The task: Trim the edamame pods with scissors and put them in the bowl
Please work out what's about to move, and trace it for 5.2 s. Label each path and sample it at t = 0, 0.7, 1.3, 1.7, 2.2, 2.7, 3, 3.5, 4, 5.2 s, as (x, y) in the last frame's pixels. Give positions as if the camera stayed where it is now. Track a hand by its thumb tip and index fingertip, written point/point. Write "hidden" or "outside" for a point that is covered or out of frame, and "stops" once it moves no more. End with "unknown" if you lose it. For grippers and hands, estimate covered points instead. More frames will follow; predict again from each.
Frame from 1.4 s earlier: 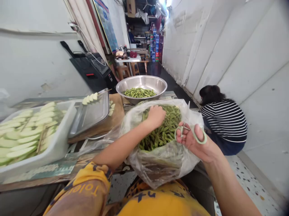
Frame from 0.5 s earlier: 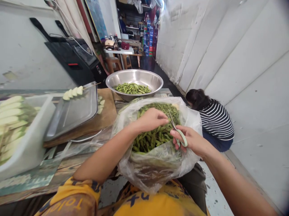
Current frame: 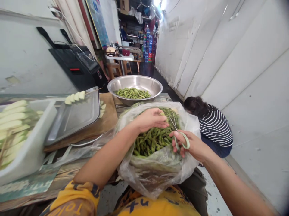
handful of green edamame pods: (164, 116) (168, 122) (165, 121) (162, 121) (163, 122) (164, 121) (162, 117) (163, 118) hidden hidden
left hand: (167, 118)/(164, 116) (169, 121)/(164, 120) (164, 136)/(161, 134) (168, 123)/(167, 127) (170, 124)/(167, 130) (170, 123)/(166, 130) (171, 119)/(168, 120) (172, 119)/(165, 121) unknown
right hand: (172, 132)/(174, 140) (172, 130)/(171, 138) (178, 130)/(174, 135) (173, 134)/(174, 140) (171, 136)/(174, 141) (172, 136)/(175, 142) (173, 134)/(175, 142) (173, 132)/(173, 140) (176, 131)/(171, 137) (168, 134)/(170, 141)

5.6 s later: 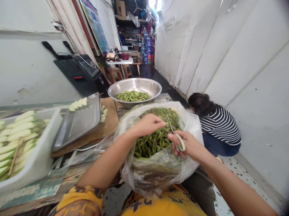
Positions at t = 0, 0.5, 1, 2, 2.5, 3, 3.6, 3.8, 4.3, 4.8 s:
scissors with pale green handles: (174, 134) (175, 133) (175, 132) (180, 134) (176, 135) (176, 135) (175, 133) (175, 132) (180, 133) (181, 134)
handful of green edamame pods: (165, 124) (165, 120) (168, 125) (162, 123) (159, 121) (159, 121) (165, 119) (166, 120) (129, 85) hidden
left hand: (166, 124)/(160, 132) (168, 122)/(164, 119) (170, 124)/(166, 122) (161, 131)/(156, 130) (166, 121)/(165, 126) (167, 123)/(166, 126) (165, 119)/(164, 119) (167, 120)/(164, 120) (137, 89)/(136, 86) (157, 120)/(157, 119)
right hand: (165, 136)/(172, 143) (168, 133)/(171, 140) (169, 130)/(168, 138) (176, 130)/(173, 136) (168, 135)/(173, 144) (169, 135)/(173, 143) (168, 131)/(168, 138) (169, 130)/(168, 137) (176, 129)/(171, 136) (176, 130)/(171, 137)

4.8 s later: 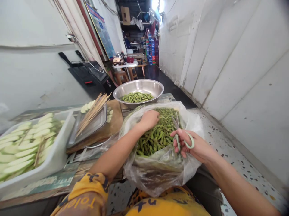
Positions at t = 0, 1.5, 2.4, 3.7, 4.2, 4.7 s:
left hand: (159, 120)/(159, 119) (172, 122)/(167, 122) (156, 116)/(158, 117) (171, 124)/(168, 125) (170, 114)/(164, 117) (172, 117)/(165, 120)
right hand: (175, 129)/(172, 137) (170, 132)/(173, 142) (177, 129)/(172, 137) (170, 134)/(174, 142) (170, 130)/(169, 138) (172, 129)/(170, 138)

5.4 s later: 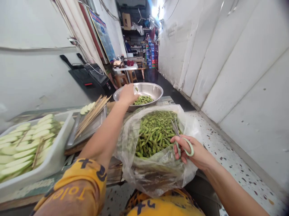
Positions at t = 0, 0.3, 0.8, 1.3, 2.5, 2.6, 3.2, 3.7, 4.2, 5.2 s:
handful of green edamame pods: hidden hidden (166, 124) (168, 128) (157, 117) (158, 118) (161, 121) (164, 123) (166, 124) (165, 118)
left hand: (139, 93)/(135, 88) (158, 128)/(153, 128) (166, 126)/(163, 126) (168, 130)/(165, 131) (159, 119)/(160, 116) (157, 122)/(160, 120) (161, 127)/(162, 127) (166, 124)/(163, 123) (169, 127)/(169, 127) (168, 117)/(161, 119)
right hand: (174, 137)/(171, 143) (173, 137)/(171, 143) (169, 135)/(172, 143) (167, 140)/(172, 147) (172, 132)/(171, 140) (174, 132)/(171, 139) (173, 134)/(171, 140) (171, 134)/(171, 141) (170, 137)/(171, 144) (170, 134)/(167, 140)

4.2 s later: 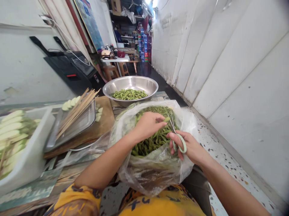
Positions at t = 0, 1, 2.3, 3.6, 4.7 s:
handful of green edamame pods: (163, 120) (162, 114) hidden hidden hidden
handful of green edamame pods: hidden hidden hidden (158, 123) (158, 116)
left hand: (166, 123)/(166, 124) (166, 113)/(158, 115) (152, 126)/(147, 122) (161, 124)/(159, 124) (163, 115)/(158, 114)

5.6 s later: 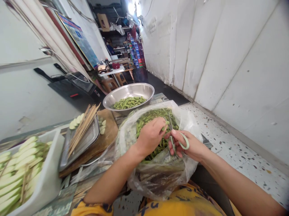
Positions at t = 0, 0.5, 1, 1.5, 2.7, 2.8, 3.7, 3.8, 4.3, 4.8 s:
handful of green edamame pods: (164, 128) (166, 128) (144, 113) hidden hidden hidden hidden hidden hidden hidden
handful of green edamame pods: hidden hidden hidden hidden (155, 119) (155, 117) (160, 120) (160, 120) (141, 119) hidden
left hand: (165, 126)/(166, 128) (168, 128)/(167, 133) (148, 116)/(148, 114) (145, 135)/(143, 134) (160, 118)/(160, 122) (160, 117)/(158, 119) (163, 122)/(162, 121) (163, 123)/(162, 122) (145, 115)/(146, 115) (151, 131)/(149, 132)
right hand: (170, 130)/(168, 141) (171, 130)/(168, 141) (174, 127)/(168, 135) (171, 129)/(168, 138) (165, 135)/(168, 142) (165, 134)/(167, 142) (168, 131)/(166, 140) stops

